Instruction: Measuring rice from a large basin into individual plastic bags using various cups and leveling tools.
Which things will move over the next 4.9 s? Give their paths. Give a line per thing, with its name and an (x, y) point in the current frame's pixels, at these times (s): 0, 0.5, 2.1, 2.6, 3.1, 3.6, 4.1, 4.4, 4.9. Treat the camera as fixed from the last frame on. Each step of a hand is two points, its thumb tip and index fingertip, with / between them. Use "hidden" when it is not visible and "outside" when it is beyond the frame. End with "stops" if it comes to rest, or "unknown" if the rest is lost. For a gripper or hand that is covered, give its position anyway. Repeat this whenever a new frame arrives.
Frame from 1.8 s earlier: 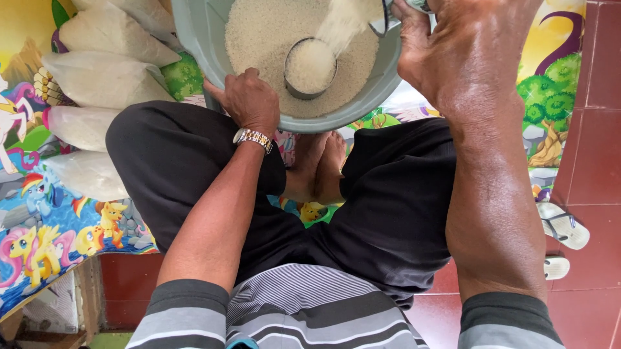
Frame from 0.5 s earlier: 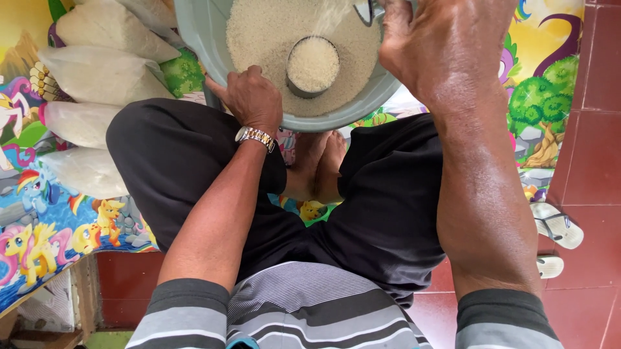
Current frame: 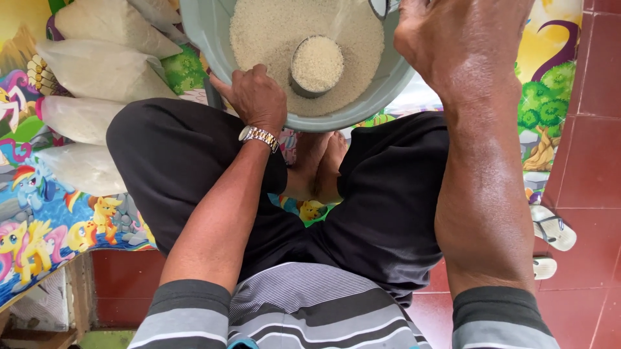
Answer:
green and white mottled enamel mug: hidden hidden (402, 20) (406, 21) (388, 20) (370, 20) (380, 3) outside outside
left hand: (261, 75)/(265, 76) (263, 74)/(265, 76) (261, 74)/(264, 76) (263, 75)/(265, 78) (261, 76)/(266, 79) (262, 77)/(267, 76) (259, 76)/(262, 74) (257, 79)/(259, 67) (255, 77)/(257, 64)

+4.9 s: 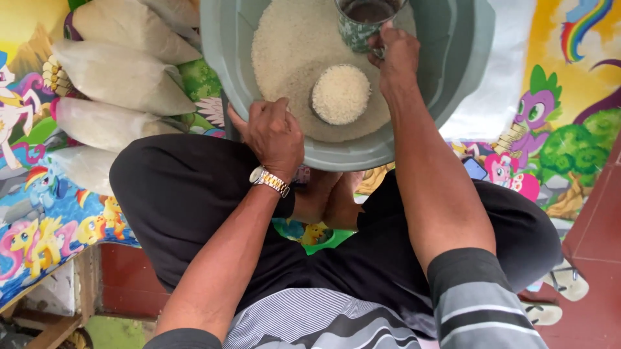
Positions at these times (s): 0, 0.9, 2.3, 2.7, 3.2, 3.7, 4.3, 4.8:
gray plastic leveling pipe: (231, 123) (231, 118) (372, 90) (357, 75) (354, 70) (355, 76) (349, 83) (345, 88)
left hand: (284, 114)/(288, 100) (254, 138)/(227, 132) (341, 95)/(337, 73) (309, 68)/(307, 37) (307, 57)/(307, 28) (308, 68)/(308, 42) (303, 74)/(302, 51) (302, 81)/(300, 60)
right hand: (391, 25)/(381, 31) (594, 73)/(588, 69) (416, 119)/(415, 91) (407, 108)/(405, 90) (407, 107)/(403, 85) (411, 105)/(401, 90) (408, 111)/(396, 98) (408, 112)/(397, 106)

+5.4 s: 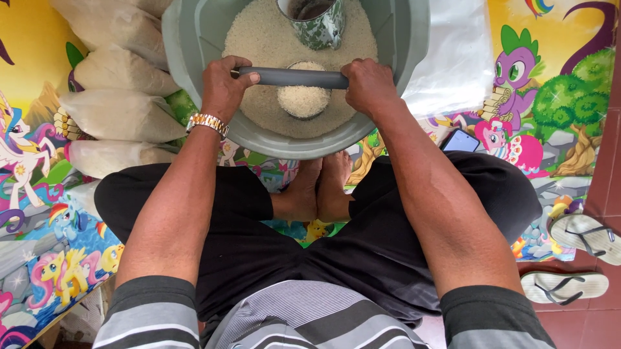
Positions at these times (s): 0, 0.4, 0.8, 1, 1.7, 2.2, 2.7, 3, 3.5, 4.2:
gray plastic leveling pipe: (296, 78) (297, 79) (297, 81) (297, 83) (299, 86) (300, 87) (300, 90) (301, 92) (305, 96) (306, 102)
left hand: (255, 80)/(250, 65) (255, 83)/(251, 70) (256, 85)/(250, 74) (256, 88)/(251, 77) (257, 91)/(253, 84) (258, 92)/(254, 91) (260, 99)/(256, 95) (261, 101)/(257, 97) (269, 110)/(263, 108) (273, 114)/(266, 119)

